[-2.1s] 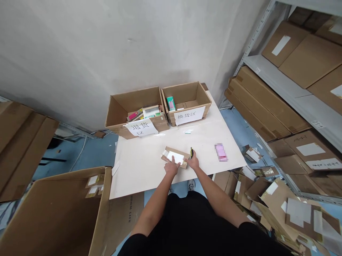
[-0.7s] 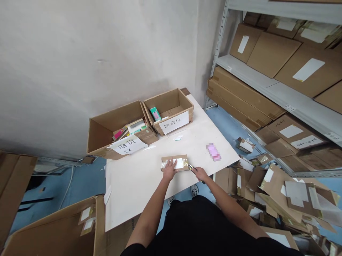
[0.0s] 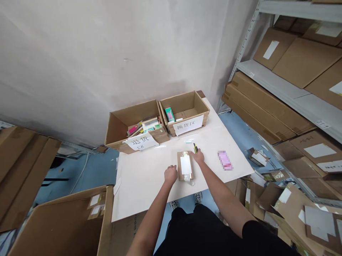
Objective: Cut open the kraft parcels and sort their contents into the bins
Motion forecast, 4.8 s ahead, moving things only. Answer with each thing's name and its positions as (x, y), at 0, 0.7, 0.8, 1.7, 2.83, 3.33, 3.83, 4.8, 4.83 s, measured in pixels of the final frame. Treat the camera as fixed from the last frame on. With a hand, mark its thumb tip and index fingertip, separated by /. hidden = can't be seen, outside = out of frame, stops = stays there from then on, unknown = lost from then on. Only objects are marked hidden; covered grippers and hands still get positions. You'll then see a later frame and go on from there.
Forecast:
small kraft parcel with white label: (185, 166) (187, 171) (188, 169) (179, 171) (174, 172) (175, 172) (174, 173) (186, 174) (185, 174)
yellow and black utility knife: (196, 149) (200, 153) (202, 159) (196, 156) (193, 170) (193, 168) (194, 166) (194, 163) (194, 163)
left hand: (176, 172)/(177, 168) (187, 176)/(183, 164) (190, 179)/(183, 164) (187, 177)/(190, 165) (183, 176)/(178, 165) (182, 178)/(179, 165) stops
right hand: (190, 152)/(196, 151) (197, 154)/(199, 157) (200, 159)/(201, 162) (192, 154)/(193, 155) (190, 165)/(191, 169) (190, 166)/(190, 168) unknown

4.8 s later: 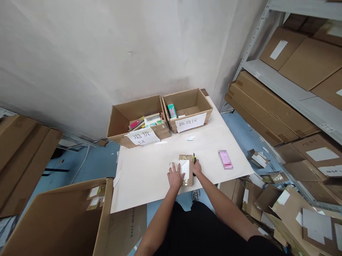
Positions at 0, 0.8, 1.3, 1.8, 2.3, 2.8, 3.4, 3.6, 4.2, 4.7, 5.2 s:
small kraft parcel with white label: (185, 170) (161, 164) (156, 164) (156, 164) (158, 164) (159, 167) (160, 167) (160, 167) (157, 165) (157, 167) (165, 171)
yellow and black utility knife: (194, 160) (175, 166) (164, 164) (157, 156) (168, 175) (172, 158) (177, 169) (178, 173) (172, 162) (169, 176) (180, 162)
left hand: (184, 173)/(179, 164) (161, 172)/(160, 167) (158, 171)/(154, 158) (157, 171)/(154, 159) (157, 171)/(154, 159) (161, 175)/(157, 167) (161, 172)/(161, 163) (161, 172)/(161, 163) (152, 171)/(151, 165) (152, 173)/(159, 162) (162, 178)/(162, 167)
right hand: (192, 160)/(193, 162) (171, 160)/(171, 164) (160, 162)/(162, 164) (154, 162)/(158, 159) (167, 180)/(168, 180) (167, 162)/(172, 161) (173, 165)/(176, 169) (174, 168)/(176, 172) (166, 162)/(172, 163) (162, 174)/(169, 174) (176, 159)/(178, 163)

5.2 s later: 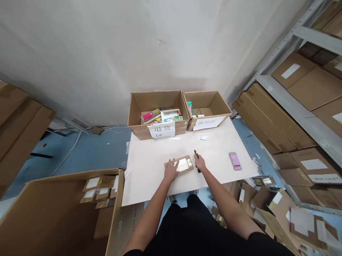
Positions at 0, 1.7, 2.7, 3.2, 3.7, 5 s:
yellow and black utility knife: (197, 159) hidden (210, 164) stops
left hand: (180, 172)/(179, 162) (177, 167)/(175, 159) (182, 165)/(176, 161) (175, 162)/(172, 164) (174, 162)/(174, 166) (180, 175)/(179, 176)

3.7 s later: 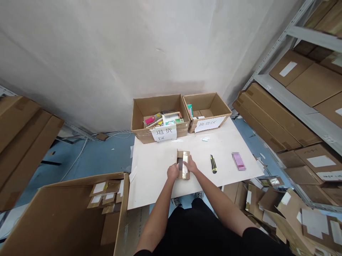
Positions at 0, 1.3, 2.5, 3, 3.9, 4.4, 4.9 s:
small kraft parcel with white label: (183, 164) (184, 166) (184, 165) (185, 164) (185, 165) (167, 163) (157, 165)
translucent white wrapping sheet: hidden (179, 163) (179, 163) (179, 161) (180, 167) (182, 156) (191, 158)
left hand: (177, 163)/(177, 167) (183, 176)/(182, 178) (182, 182)/(181, 181) (183, 181)/(182, 181) (184, 180)/(184, 180) (164, 178)/(165, 179) (152, 179)/(153, 169)
right hand: (182, 163)/(189, 155) (187, 164)/(184, 159) (187, 156)/(190, 145) (187, 165)/(183, 157) (183, 170)/(181, 162) (187, 154)/(185, 153) (189, 162)/(187, 153)

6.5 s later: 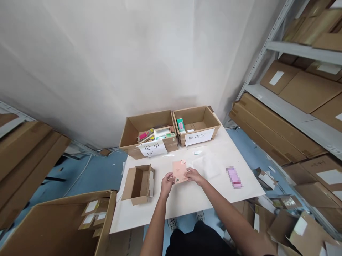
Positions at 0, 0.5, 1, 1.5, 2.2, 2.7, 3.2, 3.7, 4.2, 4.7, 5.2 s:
small kraft parcel with white label: (140, 184) (140, 184) (140, 184) (140, 184) (140, 184) (140, 184) (140, 184) (140, 184) (141, 183) (152, 186) (157, 175)
small pink booklet: (180, 171) (185, 145) (183, 143) (174, 141) (160, 131) (164, 135) (164, 135) (164, 135) (164, 135) (164, 135) hidden
translucent white wrapping sheet: (206, 168) (206, 168) (206, 168) (206, 168) (206, 168) (206, 168) (206, 168) (198, 176) (167, 170) (161, 182) (168, 174)
left hand: (175, 175)/(174, 173) (182, 156)/(176, 149) (183, 154)/(177, 143) (176, 151)/(172, 143) (149, 130)/(148, 124) (164, 154)/(164, 149) (189, 196)/(188, 189) (191, 184)/(193, 178) (142, 192)/(144, 184) (141, 209)/(144, 204) (150, 192)/(153, 191)
right hand: (184, 174)/(184, 171) (193, 158)/(190, 148) (196, 152)/(193, 143) (188, 150)/(186, 141) (166, 129)/(169, 126) (184, 150)/(184, 144) (213, 180)/(210, 172) (198, 178)/(197, 174) (160, 177)/(162, 170) (142, 200)/(142, 200) (164, 195)/(163, 185)

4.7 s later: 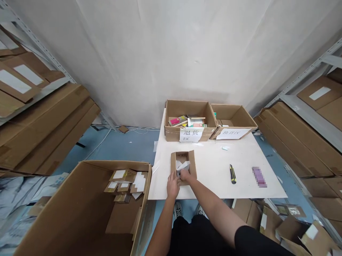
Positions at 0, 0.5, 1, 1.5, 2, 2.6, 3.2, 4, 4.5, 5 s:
small kraft parcel with white label: (183, 166) (195, 158) (277, 164) outside outside hidden hidden hidden hidden hidden
translucent white wrapping sheet: (183, 166) (194, 160) (263, 165) outside hidden hidden hidden hidden hidden hidden
left hand: (178, 184)/(180, 180) (193, 170)/(195, 170) (272, 181)/(273, 181) outside outside (258, 191)/(260, 183) (124, 233)/(120, 217) (100, 213)/(95, 206) (134, 184)/(130, 177) (132, 186)/(123, 184)
right hand: (179, 177)/(178, 176) (203, 175)/(203, 167) (279, 188)/(280, 186) outside outside (280, 194)/(280, 184) (151, 211)/(142, 201) (108, 185)/(100, 181) (137, 176)/(132, 172) (135, 179)/(130, 176)

